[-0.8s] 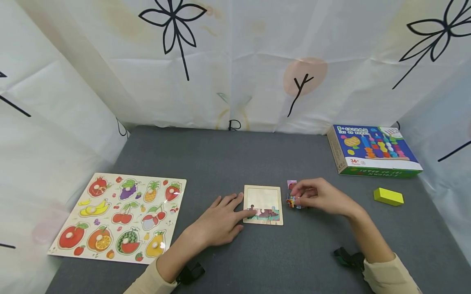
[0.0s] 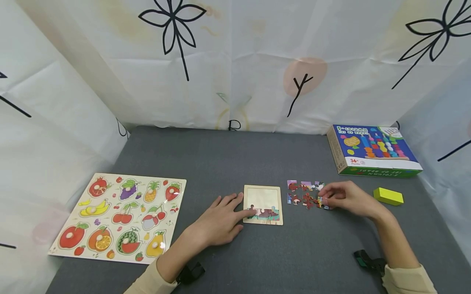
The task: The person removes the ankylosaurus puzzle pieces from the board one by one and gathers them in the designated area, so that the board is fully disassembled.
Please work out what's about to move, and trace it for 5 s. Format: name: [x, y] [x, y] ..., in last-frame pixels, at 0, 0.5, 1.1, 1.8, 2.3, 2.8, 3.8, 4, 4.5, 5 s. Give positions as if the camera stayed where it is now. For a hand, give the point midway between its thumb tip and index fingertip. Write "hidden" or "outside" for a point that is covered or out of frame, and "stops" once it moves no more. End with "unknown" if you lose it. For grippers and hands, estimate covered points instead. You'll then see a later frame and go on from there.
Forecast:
red and teal corner jigsaw piece: [252, 212] [252, 212] [252, 212] [252, 212] [252, 212] [252, 212] [259, 209] [265, 206] [284, 208] [293, 214]
right hand: [322, 199] [324, 198] [313, 197] [282, 200] [257, 208] [254, 210] [260, 204] [267, 202] [287, 203] [296, 211]

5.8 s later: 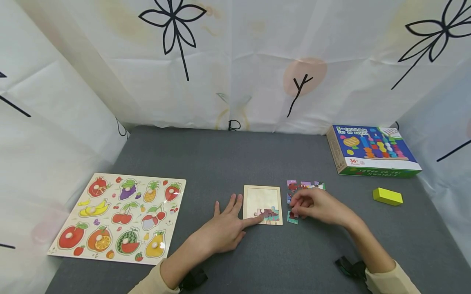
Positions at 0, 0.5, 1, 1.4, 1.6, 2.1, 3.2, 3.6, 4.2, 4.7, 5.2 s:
red and teal edge jigsaw piece: [263, 213] [263, 213] [263, 213] [262, 213] [262, 213] [263, 215] [262, 215] [270, 216] [298, 216] [308, 218] [308, 222]
left hand: [254, 224] [254, 225] [254, 225] [253, 226] [253, 224] [245, 215] stops
right hand: [292, 211] [282, 210] [270, 212] [262, 214] [261, 214] [261, 213] [260, 215] [272, 216] [299, 215] [308, 216] [307, 213]

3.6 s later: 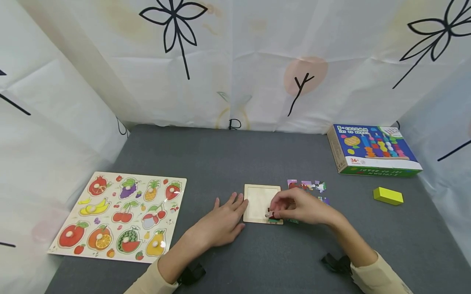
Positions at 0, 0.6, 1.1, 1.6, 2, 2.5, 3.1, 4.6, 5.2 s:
red and teal edge jigsaw piece: [271, 215] [299, 215] [309, 218] stops
right hand: [273, 215] [300, 214] [309, 216] [307, 212] [297, 212] [282, 212] [275, 210] stops

